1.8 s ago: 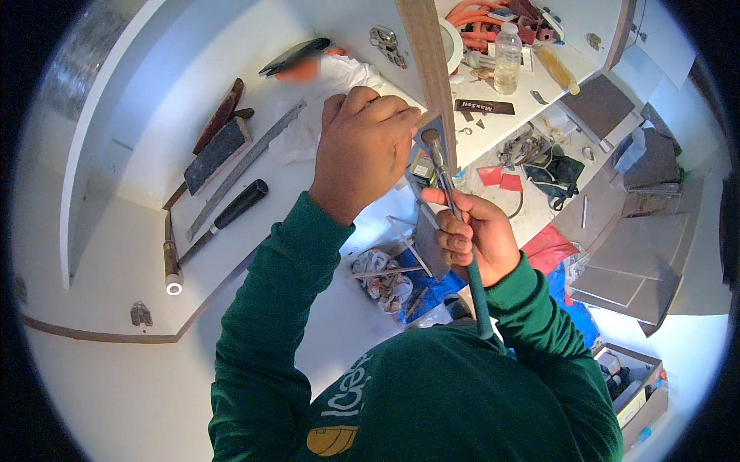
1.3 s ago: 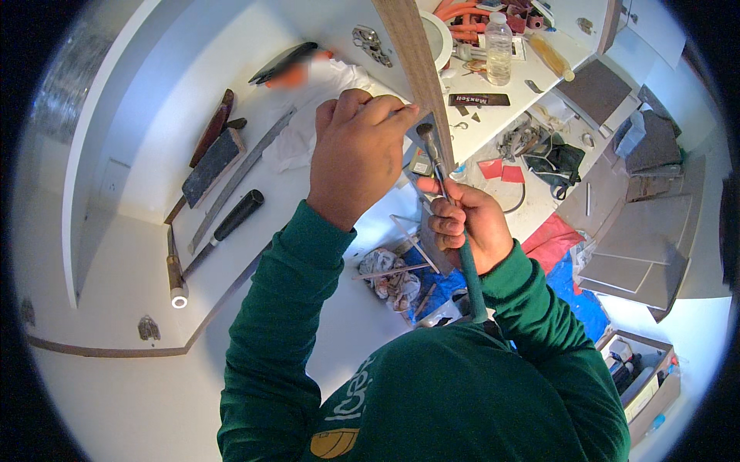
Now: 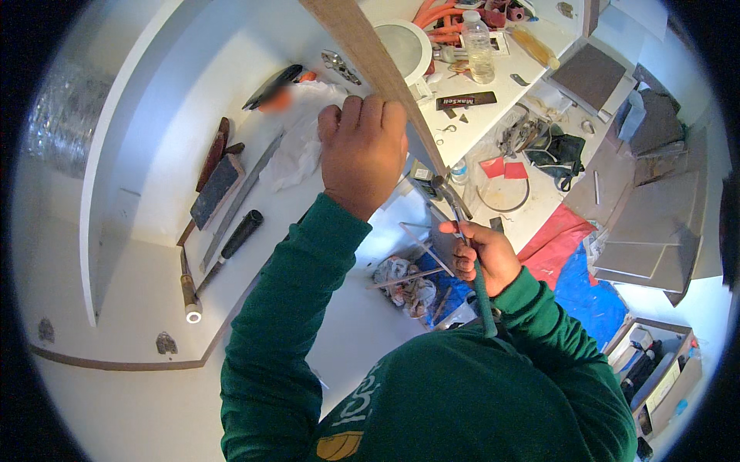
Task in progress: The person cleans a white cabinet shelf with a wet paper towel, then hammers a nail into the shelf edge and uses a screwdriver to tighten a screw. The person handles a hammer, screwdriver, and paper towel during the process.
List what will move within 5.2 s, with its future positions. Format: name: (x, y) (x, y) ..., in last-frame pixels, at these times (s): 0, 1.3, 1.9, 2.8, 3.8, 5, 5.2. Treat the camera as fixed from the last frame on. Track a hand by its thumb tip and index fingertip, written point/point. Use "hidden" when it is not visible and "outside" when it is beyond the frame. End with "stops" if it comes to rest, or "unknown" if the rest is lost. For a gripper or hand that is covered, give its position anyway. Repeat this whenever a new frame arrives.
claw hammer with teal grip: (471, 248) (526, 247) (522, 237) (249, 157) (205, 217) (212, 218) (212, 218)
flat metal file with black handle: (225, 255) (225, 255) (225, 255) (225, 255) (225, 255) (229, 232) (410, 346)
left hand: (397, 131)/(392, 123) (413, 150)/(413, 125) (413, 153)/(410, 127) (382, 311)/(400, 314) (347, 366)/(355, 364) (326, 365)/(334, 360) (326, 361)/(339, 359)
right hand: (464, 224)/(445, 230) (521, 223)/(505, 228) (516, 213)/(499, 219) (260, 171)/(262, 161) (209, 222)/(209, 211) (285, 251)/(282, 228) (452, 368)/(456, 356)

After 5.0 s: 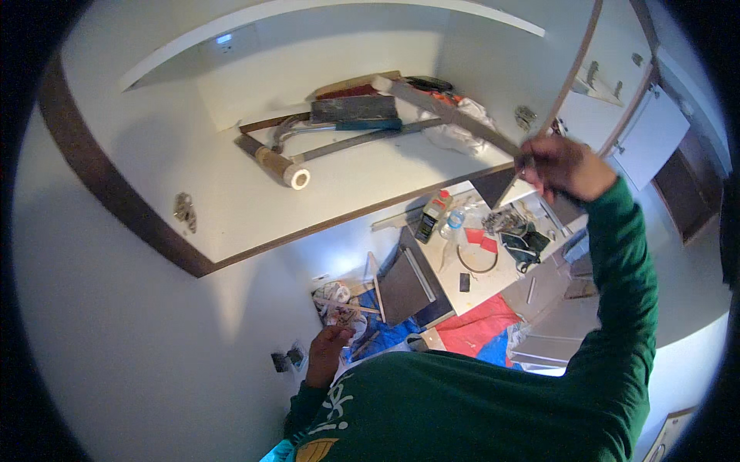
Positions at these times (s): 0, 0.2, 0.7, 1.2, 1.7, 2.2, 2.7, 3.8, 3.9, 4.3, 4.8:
flat metal file with black handle: (506, 147) (525, 279) (555, 242) (572, 243) (571, 212) (570, 210) (570, 204) (573, 206) (575, 210) (572, 208) (568, 207)
left hand: (347, 332)/(351, 332) (347, 329)/(356, 332) (482, 229)/(485, 219) (519, 180)/(518, 170) (523, 187)/(523, 179) (544, 195)/(536, 180) (542, 188)/(538, 177) (542, 183)/(542, 177) (543, 186)/(543, 180) (539, 185)/(539, 176) (536, 184)/(535, 178)
right hand: (532, 178)/(524, 169) (549, 293)/(543, 293) (560, 255)/(552, 261) (580, 261)/(574, 262) (574, 224)/(561, 225) (575, 215)/(556, 217) (569, 208)/(566, 217) (571, 206)/(564, 212) (571, 207)/(565, 215) (568, 206)/(566, 217) (564, 205)/(560, 217)

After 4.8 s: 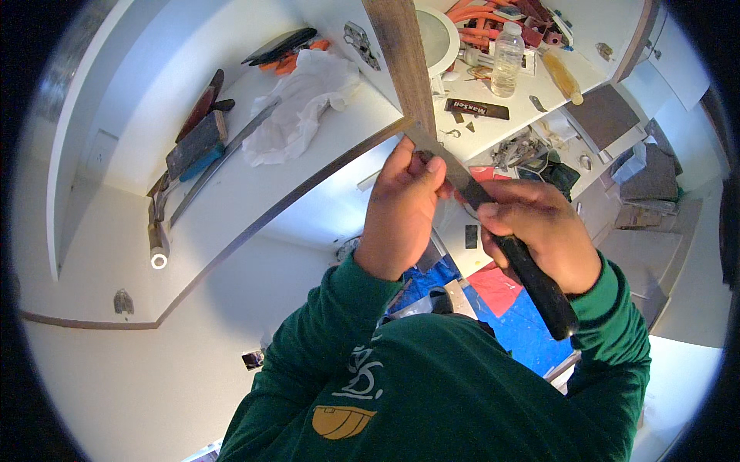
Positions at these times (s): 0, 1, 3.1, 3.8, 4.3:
flat metal file with black handle: (493, 216) (491, 214) (437, 197) (515, 309) (521, 315)
left hand: (436, 156)/(446, 137) (437, 164)/(445, 142) (405, 161)/(408, 148) (403, 165)/(407, 129) (394, 157)/(402, 134)
right hand: (484, 208)/(480, 231) (485, 216)/(476, 224) (422, 202)/(428, 188) (509, 313)/(513, 317) (515, 322)/(519, 322)

